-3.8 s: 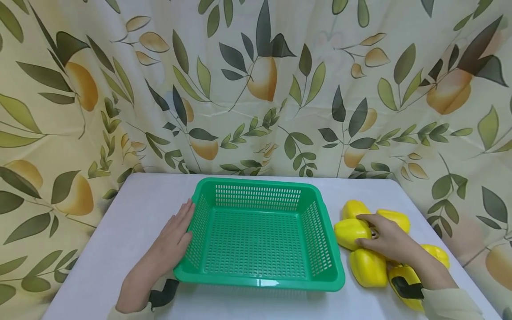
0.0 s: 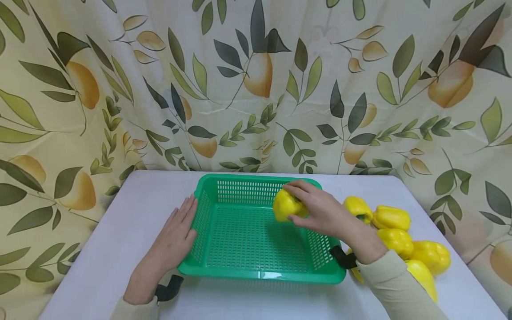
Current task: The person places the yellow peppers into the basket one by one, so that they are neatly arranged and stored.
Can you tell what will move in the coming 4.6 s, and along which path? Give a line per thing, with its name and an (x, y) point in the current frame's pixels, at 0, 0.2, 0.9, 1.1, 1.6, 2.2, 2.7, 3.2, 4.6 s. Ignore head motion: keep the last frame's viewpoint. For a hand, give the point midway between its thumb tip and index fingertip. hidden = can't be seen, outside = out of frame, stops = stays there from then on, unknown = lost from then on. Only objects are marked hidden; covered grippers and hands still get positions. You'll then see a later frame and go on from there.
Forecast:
yellow bell pepper: (289, 205) (286, 205) (285, 200) (281, 200) (261, 201) (242, 209) (232, 208) (226, 211) (223, 210)
right hand: (294, 202) (293, 201) (292, 197) (287, 197) (267, 201) (248, 208) (238, 208) (232, 210) (240, 202)

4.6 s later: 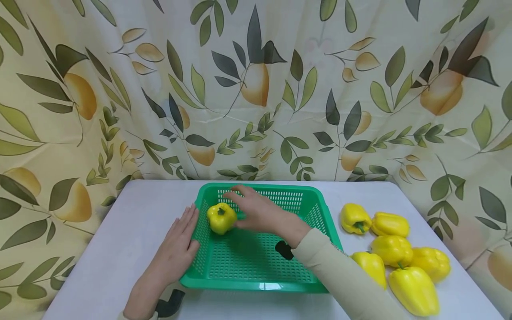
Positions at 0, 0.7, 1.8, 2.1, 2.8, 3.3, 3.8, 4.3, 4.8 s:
yellow bell pepper: (370, 269) (370, 269) (370, 269) (370, 269) (370, 269) (365, 272) (361, 266) (360, 261) (363, 260)
right hand: (238, 210) (282, 210) (329, 224) (343, 231) (361, 252) (364, 259) (368, 260) (369, 262) (365, 255)

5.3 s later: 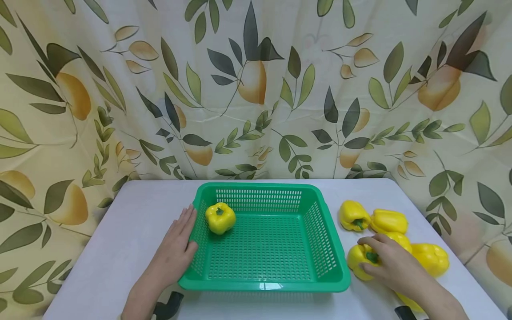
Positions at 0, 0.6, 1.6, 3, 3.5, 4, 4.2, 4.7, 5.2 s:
yellow bell pepper: (364, 262) (361, 258) (346, 222) (279, 226) (261, 233) (244, 242) (235, 243) (223, 247) (216, 247)
right hand: (366, 255) (364, 250) (349, 218) (284, 226) (266, 233) (251, 244) (243, 244) (229, 248) (221, 249)

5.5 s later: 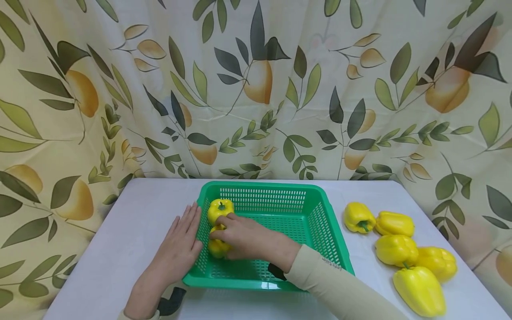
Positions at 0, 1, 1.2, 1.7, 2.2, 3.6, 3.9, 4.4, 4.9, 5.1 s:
right hand: (227, 247) (272, 218) (286, 213) (315, 209) (338, 206) (364, 214) stops

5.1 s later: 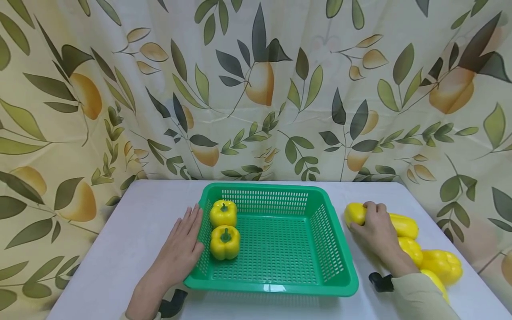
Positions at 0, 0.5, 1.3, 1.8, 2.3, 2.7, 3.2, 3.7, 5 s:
yellow bell pepper: (358, 215) (359, 209) (353, 197) (337, 196) (309, 204) (297, 205) (285, 207) (275, 208) (264, 214)
right hand: (368, 215) (368, 208) (365, 196) (348, 195) (321, 201) (308, 203) (293, 205) (284, 206) (267, 210)

